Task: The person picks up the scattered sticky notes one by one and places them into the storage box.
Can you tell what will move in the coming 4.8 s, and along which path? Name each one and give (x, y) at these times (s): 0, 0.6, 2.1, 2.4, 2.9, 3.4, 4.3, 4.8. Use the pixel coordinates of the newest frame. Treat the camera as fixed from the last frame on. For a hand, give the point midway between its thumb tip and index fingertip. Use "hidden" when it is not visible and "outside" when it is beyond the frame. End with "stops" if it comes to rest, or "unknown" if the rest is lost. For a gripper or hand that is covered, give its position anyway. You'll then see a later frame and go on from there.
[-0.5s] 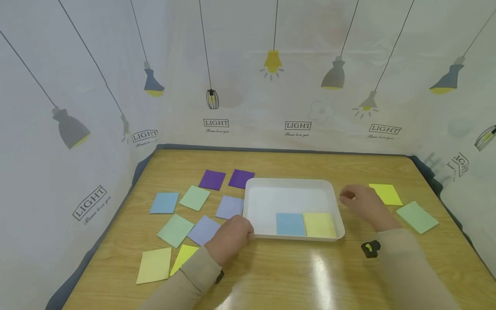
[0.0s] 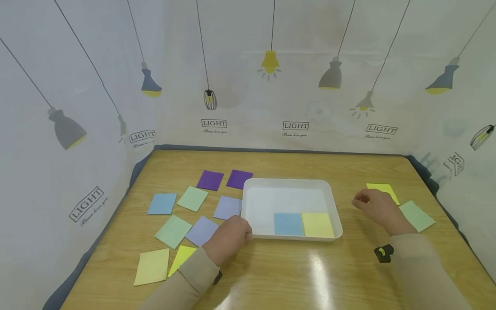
light green sticky note pad: (417, 216) hidden (408, 215) (407, 216) (391, 206) (357, 194) (313, 199) (311, 200)
right hand: (349, 199) (379, 202) (404, 205) (407, 200) (386, 187) (350, 177) (306, 183) (302, 185)

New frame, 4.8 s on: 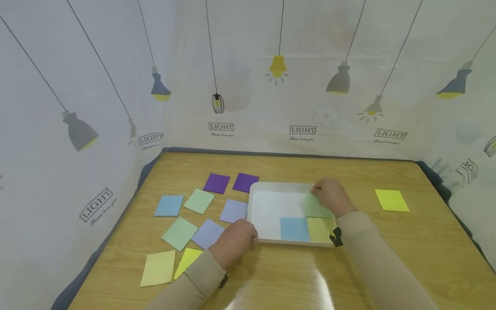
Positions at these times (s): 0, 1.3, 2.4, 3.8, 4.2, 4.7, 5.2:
right hand: (309, 189) (309, 192) (310, 190) (347, 188) (367, 192) (380, 201) (387, 199)

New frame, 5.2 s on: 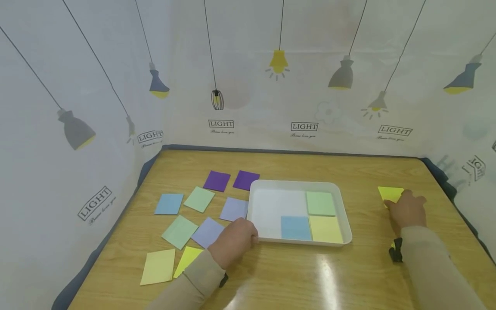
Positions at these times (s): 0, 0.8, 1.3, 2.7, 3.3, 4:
bright yellow sticky note pad: (394, 196) (393, 197) (395, 198) (377, 192) (356, 188) (313, 192)
right hand: (390, 197) (394, 199) (395, 198) (382, 180) (355, 175) (311, 179)

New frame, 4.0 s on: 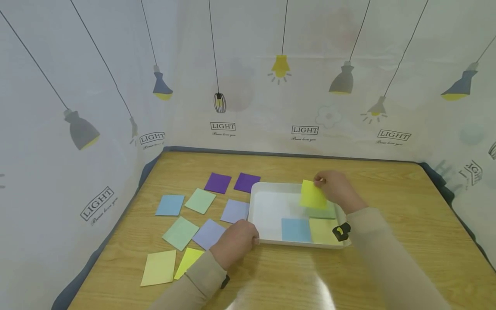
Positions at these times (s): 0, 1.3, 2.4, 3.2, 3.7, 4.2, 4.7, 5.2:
bright yellow sticky note pad: (314, 195) (295, 206) stops
right hand: (312, 181) (292, 193) (294, 194) (296, 194) (308, 204) (319, 219) (331, 234) (334, 245)

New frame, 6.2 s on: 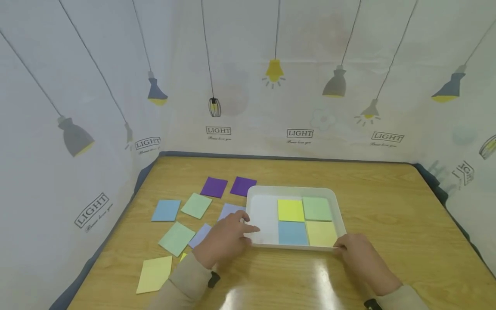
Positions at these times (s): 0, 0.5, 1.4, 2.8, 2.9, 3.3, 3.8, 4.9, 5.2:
lavender sticky note pad: (231, 213) (231, 213) (231, 217) (233, 209) (239, 208) (258, 215) (263, 229) stops
left hand: (255, 230) (243, 208) (241, 208) (238, 195) (243, 195) (261, 200) (267, 212) (266, 217) (266, 218)

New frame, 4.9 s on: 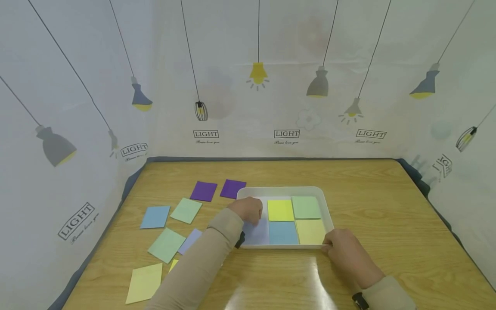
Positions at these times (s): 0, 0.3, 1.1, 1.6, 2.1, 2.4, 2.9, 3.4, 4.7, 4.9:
lavender sticky note pad: (192, 241) (192, 241) (192, 241) (192, 241) (192, 241) (192, 241) (184, 248) stops
left hand: (255, 218) (256, 219) (251, 215) (235, 213) (221, 221) (208, 233) stops

